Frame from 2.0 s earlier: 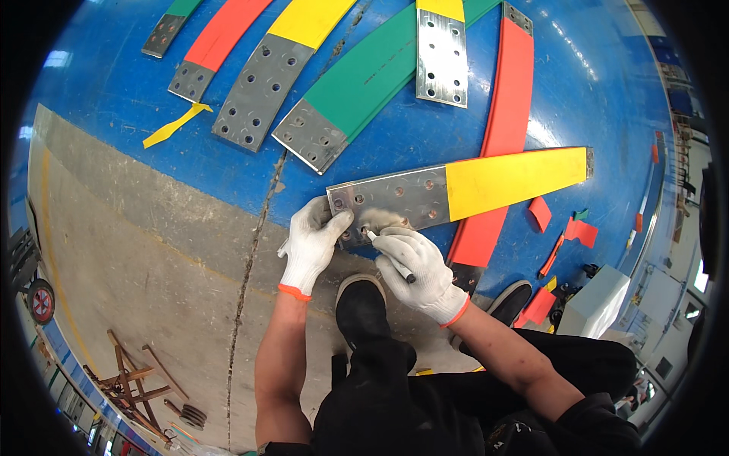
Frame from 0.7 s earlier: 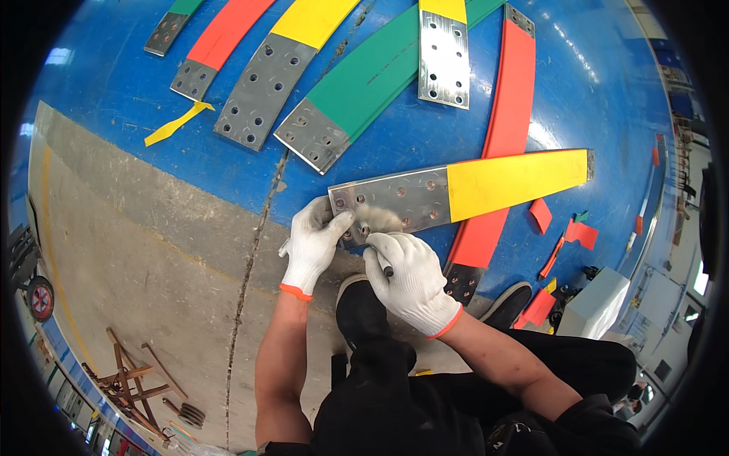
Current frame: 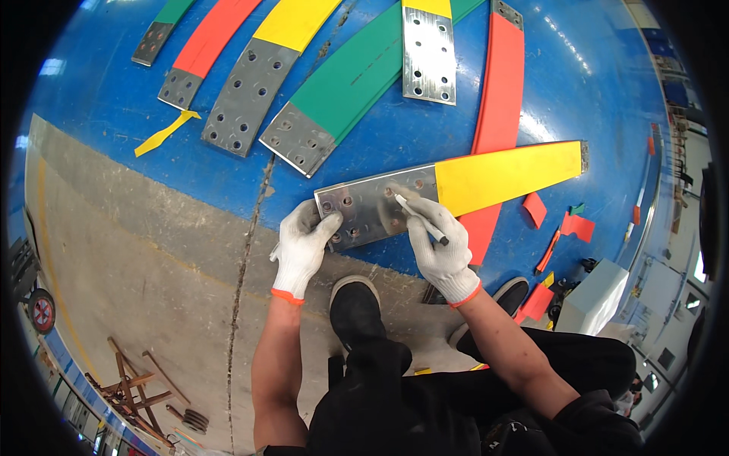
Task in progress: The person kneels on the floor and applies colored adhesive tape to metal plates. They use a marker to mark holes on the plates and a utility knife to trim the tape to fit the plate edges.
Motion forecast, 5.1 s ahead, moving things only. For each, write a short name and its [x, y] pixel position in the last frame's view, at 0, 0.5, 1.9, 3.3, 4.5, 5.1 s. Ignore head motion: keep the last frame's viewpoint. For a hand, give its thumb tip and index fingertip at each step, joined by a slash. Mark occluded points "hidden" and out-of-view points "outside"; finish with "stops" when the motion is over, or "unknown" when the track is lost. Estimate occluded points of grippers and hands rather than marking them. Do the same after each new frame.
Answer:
yellow-sleeved metal plate stack: [458, 186] [458, 184] [462, 181] [457, 184] [461, 178] [456, 171]
white marker pen: [421, 220] [412, 189] [445, 202] [441, 256] [469, 247] [538, 277]
left hand: [336, 216]/[333, 201] [336, 216]/[332, 201] [336, 213]/[330, 201] [335, 213]/[330, 201] [336, 213]/[331, 199] [282, 257]/[268, 252]
right hand: [413, 217]/[411, 201] [399, 193]/[398, 187] [429, 199]/[428, 183] [425, 254]/[426, 242] [458, 248]/[456, 238] [530, 285]/[525, 278]

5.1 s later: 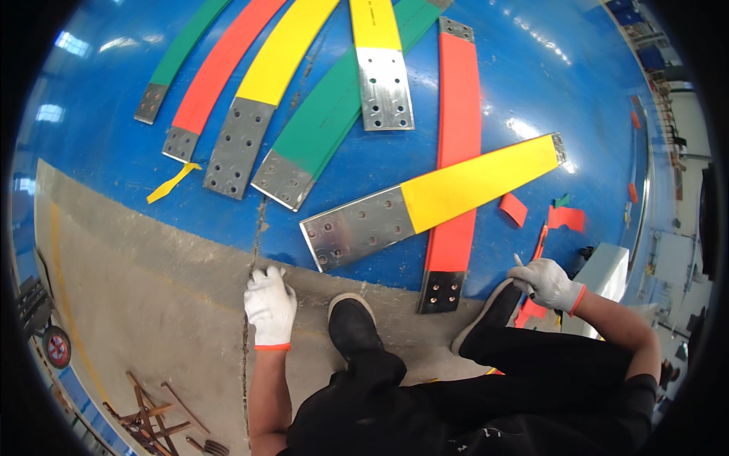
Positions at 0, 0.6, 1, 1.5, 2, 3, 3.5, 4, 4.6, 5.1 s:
yellow-sleeved metal plate stack: [440, 195] [440, 195] [440, 195] [440, 195] [440, 195] [456, 187] [449, 185] [465, 189] [514, 216] [536, 156]
white marker pen: [523, 271] [515, 283] [495, 307] [437, 307] [181, 254] [206, 254] stops
left hand: [286, 284]/[273, 280] [432, 303]/[439, 295] [455, 324]/[462, 305] [393, 315]/[404, 304] [188, 275]/[175, 273] [325, 266]/[328, 206] [305, 225]/[289, 219] [309, 250]/[306, 252] [402, 362]/[390, 350] [504, 249]/[494, 245]
right hand: [519, 281]/[513, 275] [518, 263]/[492, 267] [505, 289]/[473, 284] [452, 320]/[433, 289] [536, 252]/[542, 256] [472, 196]/[455, 210] [475, 193]/[461, 194] [481, 200]/[473, 194] [520, 221]/[510, 211] [547, 140]/[534, 142]

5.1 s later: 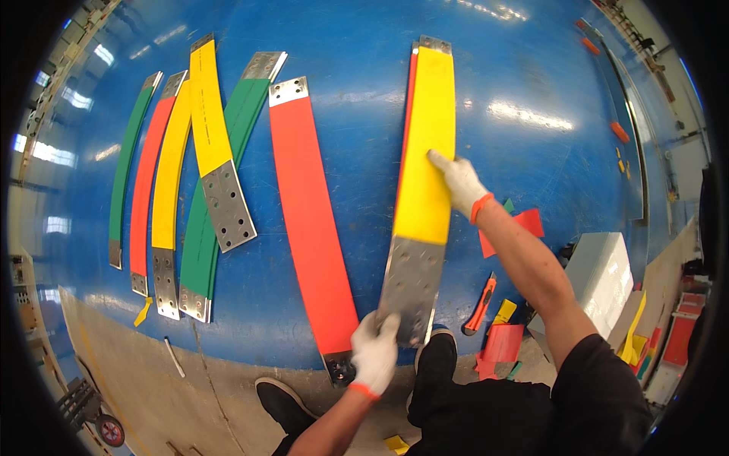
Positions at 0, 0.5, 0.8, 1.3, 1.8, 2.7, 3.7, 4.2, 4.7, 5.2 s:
yellow-sleeved metal plate stack: [425, 182] [444, 160] stops
orange utility knife: [481, 304] [481, 304] [481, 304] [481, 304] [480, 306] [406, 340] [265, 342] [263, 353] [237, 350] [234, 345]
red-sleeved metal plate: [310, 222] [310, 222] [310, 222] [310, 222] [310, 223] [303, 234] [311, 251] [308, 256] [295, 277] [299, 272]
left hand: [395, 317]/[392, 311] [436, 273]/[428, 274] [434, 290]/[421, 290] [350, 323]/[294, 291] [363, 336]/[306, 318] [225, 373]/[189, 336] [283, 366]/[243, 337] [279, 377]/[242, 343] [271, 390]/[235, 379] [257, 383]/[249, 379]
right hand: [432, 155]/[426, 163] [456, 239]/[454, 244] [468, 246]/[474, 245] [484, 300]/[503, 284] [484, 314]/[498, 307] [424, 303]/[423, 299] [300, 311]/[309, 310] [294, 329]/[296, 323] [275, 330]/[281, 317] [270, 323]/[280, 317]

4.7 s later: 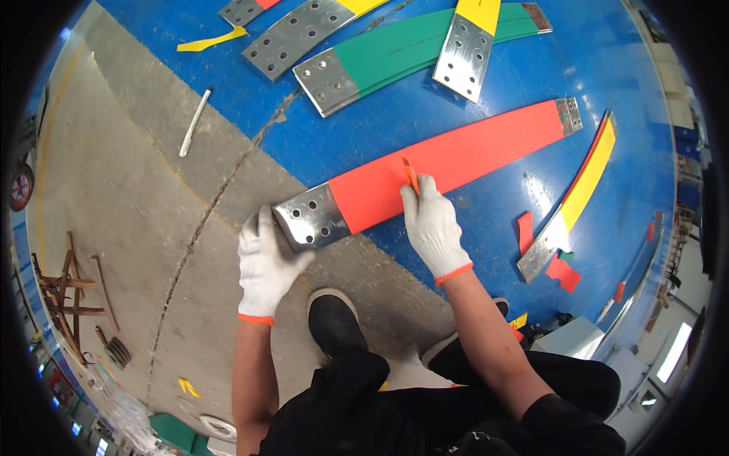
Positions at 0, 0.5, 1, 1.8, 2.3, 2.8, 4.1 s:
orange utility knife: [413, 182] [402, 171] [403, 170] [405, 168] [402, 169] [405, 174] [416, 208]
left hand: [302, 251]/[269, 207] [286, 231]/[276, 219] [287, 230]/[276, 219] [294, 231]/[267, 208] [317, 248]/[291, 192] stops
right hand: [405, 192]/[417, 185] [398, 181]/[414, 184] [400, 180]/[415, 183] [400, 180]/[416, 184] [398, 181]/[414, 186] [400, 189]/[417, 193] [412, 222]/[428, 224]

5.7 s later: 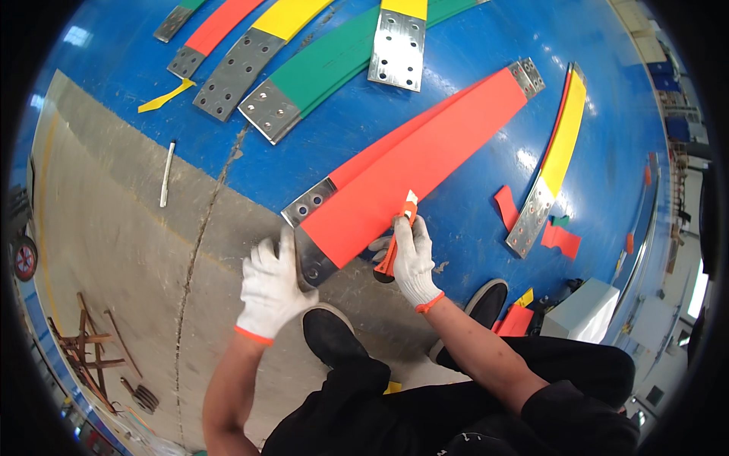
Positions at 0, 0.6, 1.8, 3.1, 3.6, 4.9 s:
orange utility knife: [398, 236] [471, 234] [450, 226] [464, 272] [445, 288] [459, 202]
red-sleeved metal plate: [419, 165] [479, 164] [465, 179] [472, 177] [467, 177] [453, 159]
left hand: [308, 288]/[284, 226] [397, 288]/[384, 267] [397, 253]/[389, 244] [405, 240]/[393, 221] [411, 273]/[391, 246] [395, 317]/[399, 267]
right hand: [401, 216]/[393, 217] [476, 215]/[467, 219] [441, 231]/[445, 243] [458, 263]/[460, 261] [443, 279]/[440, 277] [460, 213]/[458, 197]

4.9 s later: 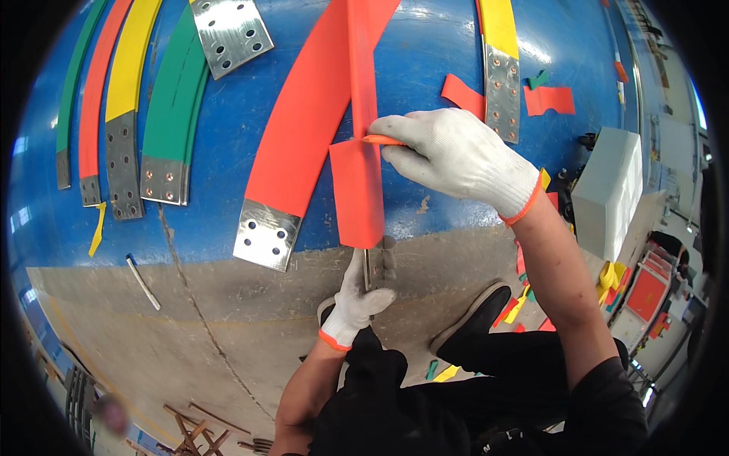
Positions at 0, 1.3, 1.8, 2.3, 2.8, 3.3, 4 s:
orange utility knife: [385, 140] [332, 136] [323, 134] [375, 131] [451, 177] [385, 115] [357, 120]
red-sleeved metal plate: [362, 85] [343, 88] [336, 79] [338, 95] [336, 103] [313, 94] [301, 92]
left hand: [393, 294]/[378, 231] [331, 300]/[393, 244] [314, 303]/[381, 244] [289, 299]/[373, 242] [271, 312]/[386, 268] [253, 300]/[332, 335] [264, 309]/[328, 329]
right hand: [393, 153]/[382, 134] [343, 146]/[366, 139] [340, 142]/[361, 127] [384, 142]/[406, 134] [442, 182]/[449, 184] [372, 128]/[348, 110] [349, 139]/[326, 116]

